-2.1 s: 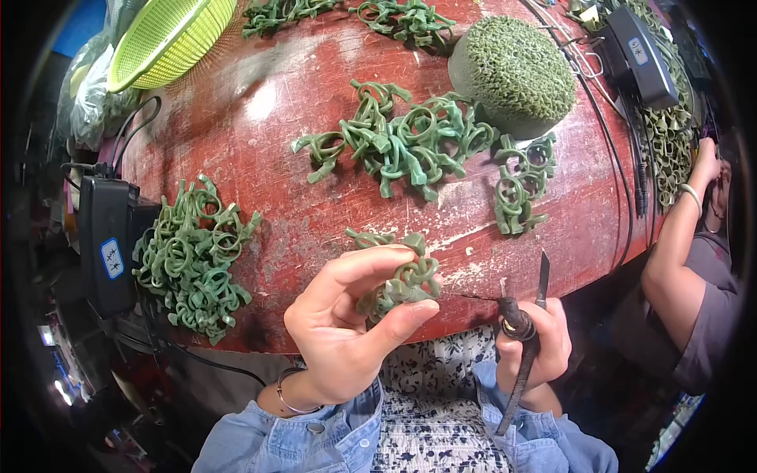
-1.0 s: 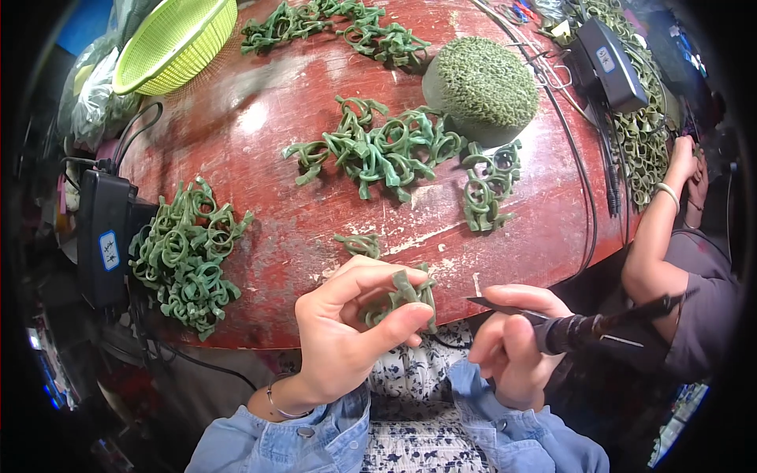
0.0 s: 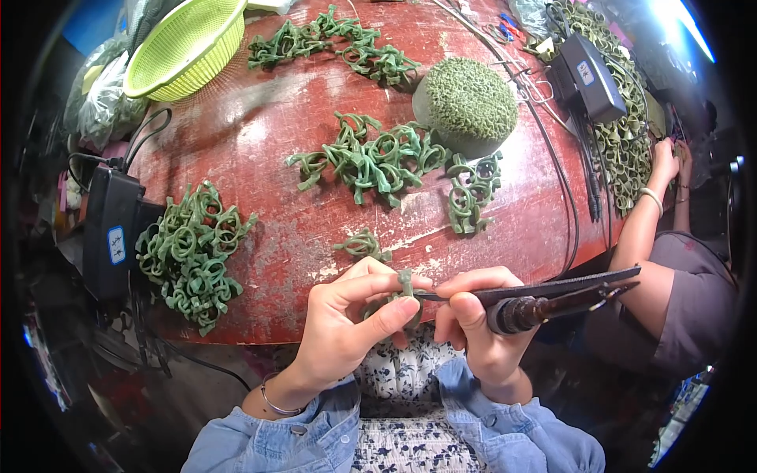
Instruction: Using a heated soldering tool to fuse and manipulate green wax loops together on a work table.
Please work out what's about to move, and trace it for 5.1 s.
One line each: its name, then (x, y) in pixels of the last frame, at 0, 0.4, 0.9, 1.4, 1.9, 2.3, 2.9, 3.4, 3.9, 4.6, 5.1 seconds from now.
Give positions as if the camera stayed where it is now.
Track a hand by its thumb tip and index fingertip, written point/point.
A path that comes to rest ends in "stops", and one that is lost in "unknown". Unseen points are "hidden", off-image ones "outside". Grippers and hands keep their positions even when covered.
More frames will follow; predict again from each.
soldering iron: (526, 312) (514, 332) (529, 341) (533, 339) (541, 341) (556, 338) (517, 320) (506, 306) (520, 309) (501, 324) (548, 314)
thin metal knife: (526, 291) (525, 314) (532, 318) (531, 317) (535, 319) (546, 319) (521, 287) (496, 281) (508, 283) (507, 286) (548, 292)
green wax ring cluster: (406, 296) (409, 298) (409, 296) (415, 299) (414, 299) (421, 303) (432, 306) (443, 310) (446, 306) (435, 296) (424, 286)
green wax ring cluster: (376, 309) (377, 308) (379, 307) hidden hidden hidden (388, 313) (405, 320) (401, 315) (390, 317) (386, 311)
left hand: (413, 302)/(422, 280) (409, 296)/(419, 283) (415, 303)/(422, 277) (407, 300)/(423, 277) (400, 294)/(425, 284) (408, 300)/(425, 281) (417, 317)/(431, 288) (436, 338)/(452, 289) (442, 325)/(438, 278) (436, 327)/(426, 267) (427, 319)/(416, 271)
right hand: (458, 301)/(452, 285) (451, 301)/(452, 284) (460, 312)/(456, 291) (476, 308)/(472, 289) (490, 312)/(480, 289) (512, 318)/(492, 299) (460, 306)/(457, 291) (445, 327)/(443, 300) (455, 327)/(465, 298) (439, 333)/(443, 291) (488, 303)/(486, 283)

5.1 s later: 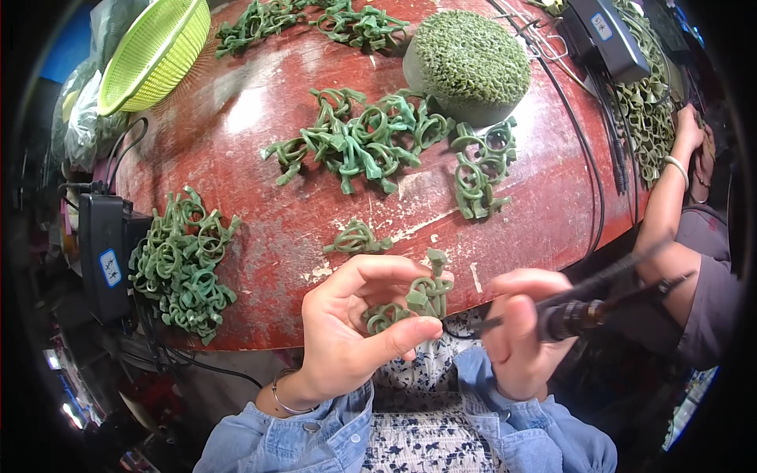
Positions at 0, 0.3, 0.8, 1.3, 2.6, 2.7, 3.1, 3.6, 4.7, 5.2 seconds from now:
soldering iron: (572, 318) (540, 316) (479, 307) (469, 305) (495, 314) (495, 317) (486, 329) (498, 329) (525, 316) (504, 302)
thin metal knife: (574, 292) (560, 327) (508, 329) (504, 330) (508, 341) (506, 344) (499, 354) (508, 351) (519, 337) (507, 334)
green wax ring cluster: (429, 287) (407, 280) (386, 274) (379, 269) (422, 286) (421, 290) (424, 298) (436, 302) (441, 316) (439, 307)
green wax ring cluster: (386, 318) (369, 308) (355, 300) (353, 298) (367, 313) (366, 315) (379, 324) hidden (362, 315) (362, 312)
left hand: (433, 327)/(419, 269) (417, 316)/(397, 260) (406, 301)/(377, 249) (388, 290)/(359, 240) (408, 310)/(398, 264) (413, 314)/(398, 264) (414, 328)/(421, 269) (409, 317)/(421, 277) (403, 311)/(410, 290) (411, 308)/(409, 266)
right hand: (505, 305)/(502, 280) (512, 286)/(535, 277) (452, 319)/(486, 287) (449, 317)/(482, 283) (431, 327)/(457, 284) (432, 328)/(455, 286) (425, 341)/(444, 299) (437, 337)/(456, 301) (449, 334)/(462, 309) (444, 326)/(456, 295)

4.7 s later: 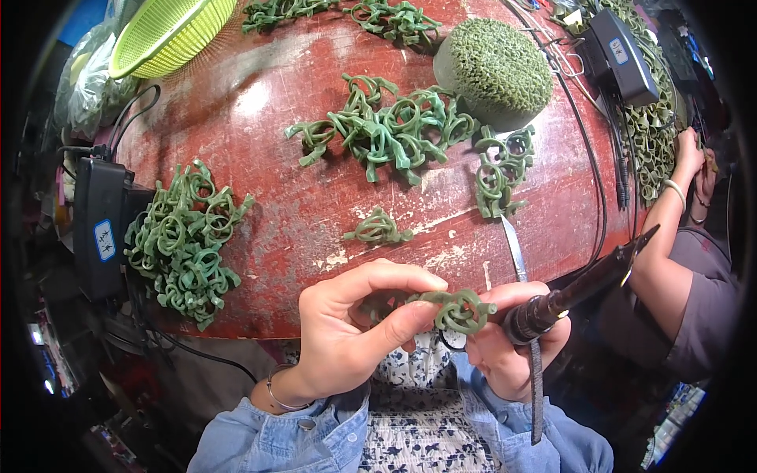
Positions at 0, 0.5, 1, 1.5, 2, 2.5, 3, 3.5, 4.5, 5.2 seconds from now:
soldering iron: (538, 313) (517, 300) (525, 302) (553, 223) (552, 185) (549, 183) (547, 186) (517, 290) (505, 289) (504, 286)
thin metal knife: (531, 333) (519, 331) (527, 329) (554, 284) (561, 247) (559, 245) (555, 247) (541, 323) (534, 321) (535, 318)
green wax ring cluster: (459, 311) (455, 302) (460, 296) (427, 273) (425, 267) (420, 267) (415, 267) (421, 260) hidden (419, 257)
green wax ring cluster: (381, 306) (379, 303) (396, 309) (382, 282) (377, 282) (373, 281) (367, 281) (374, 277) hidden (373, 276)
left hand: (424, 303)/(430, 284) (429, 301)/(429, 259) (452, 318)/(441, 243) (420, 283)/(422, 247) (414, 282)/(407, 241) (409, 274)/(400, 242) (406, 275)/(394, 245) (415, 275)/(399, 236) unknown
right hand: (464, 329)/(477, 305) (457, 322)/(472, 291) (466, 309)/(487, 271) (519, 236)/(550, 203) (541, 201)/(563, 183) (538, 201)/(558, 184) (536, 202)/(555, 188) (490, 308)/(517, 279) (481, 305)/(511, 280) (482, 303)/(512, 278)

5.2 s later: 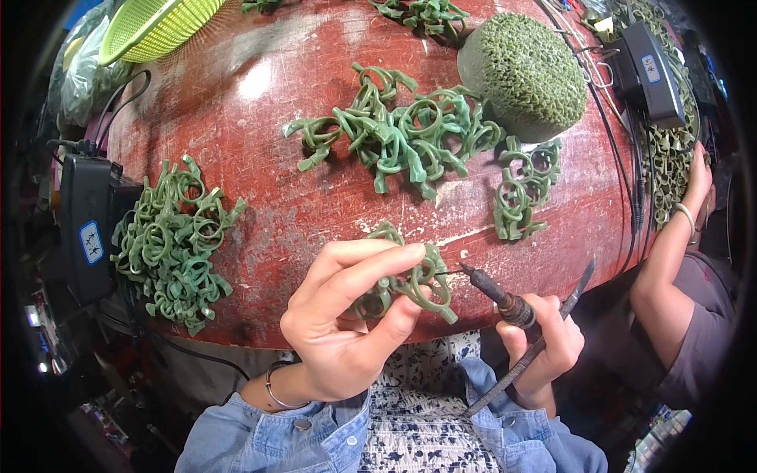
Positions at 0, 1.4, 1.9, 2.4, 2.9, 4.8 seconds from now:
soldering iron: (511, 307) (515, 309) (521, 311) (527, 312) (589, 227) (598, 228)
thin metal knife: (538, 344) (538, 344) (541, 344) (544, 345) (586, 294) (591, 293)
green wax ring cluster: (375, 299) (371, 300) (370, 299) (372, 297) (373, 297) (362, 290)
left hand: (413, 295)/(409, 248) (413, 296)/(405, 250) (413, 296)/(409, 249) (417, 296)/(405, 247) (426, 300)/(408, 252) (408, 287)/(397, 266)

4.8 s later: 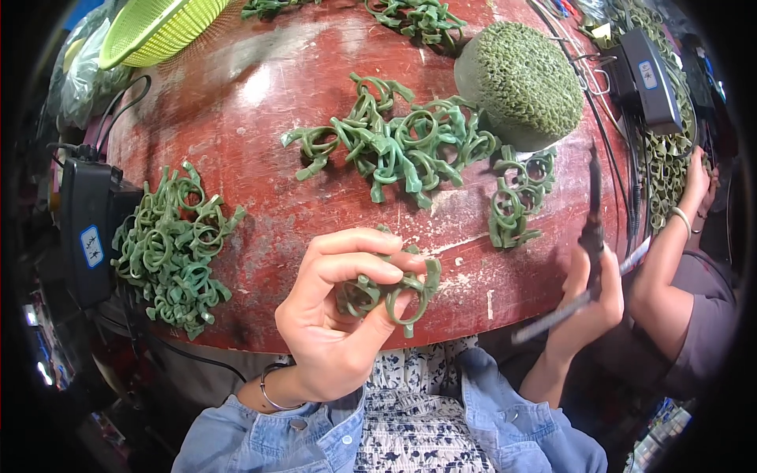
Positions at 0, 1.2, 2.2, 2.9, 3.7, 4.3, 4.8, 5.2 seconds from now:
soldering iron: (593, 234) (498, 324) (521, 320) (526, 314) (517, 321) (523, 336) (530, 354) (553, 334)
thin metal knife: (585, 298) (521, 357) (530, 356) (531, 355) (523, 367) (517, 378) (518, 377) (535, 343)
green wax ring cluster: (413, 293) (409, 293) (425, 284) (417, 272) (420, 292) (432, 324) (427, 329) (431, 323)
green wax ring cluster: (358, 296) (354, 294) (365, 302) (357, 306) (368, 338) stops
left hand: (404, 293)/(393, 273) (403, 296)/(386, 272) (417, 311)/(393, 272) (385, 290)/(380, 269) (378, 304)/(403, 291) (400, 338)/(403, 305) (401, 346)/(399, 318) (407, 341)/(404, 314)
right hand: (576, 252)/(590, 243) (469, 338)/(502, 310) (492, 339)/(513, 311) (501, 329)/(513, 310) (487, 343)/(500, 315) (458, 355)/(481, 320) (466, 368)/(460, 359) (504, 331)/(498, 294)

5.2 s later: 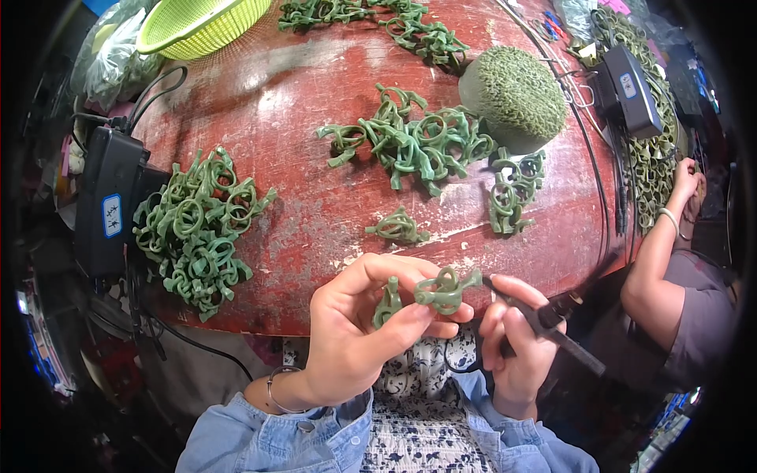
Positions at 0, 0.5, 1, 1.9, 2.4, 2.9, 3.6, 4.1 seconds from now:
soldering iron: (554, 313) (572, 351) (565, 347) (565, 313) (503, 315) (533, 313) (556, 315) (563, 313)
thin metal knife: (538, 323) (537, 341) (534, 339) (568, 333) (518, 346) (535, 342) (545, 342) (547, 340)
green wax ring cluster: (447, 289) (455, 291) (457, 289) (456, 285) (447, 271) (469, 278) (475, 310) (482, 306)
green wax ring cluster: (389, 304) (396, 312) (397, 310) (393, 303) (391, 291) (412, 308) (416, 340) (425, 343)
left hand: (427, 303)/(422, 284) (434, 315)/(427, 291) (436, 313)/(431, 289) (429, 303)/(419, 287) (425, 281)/(426, 248) (448, 306)/(458, 272) (452, 338)/(487, 329) (460, 336)/(477, 313)
right hand: (508, 312)/(500, 281) (512, 347)/(480, 314) (512, 343)/(491, 316) (525, 315)/(531, 287) (474, 331)/(492, 304) (490, 329)/(504, 306) (488, 330)/(502, 308) (496, 325)/(505, 307)

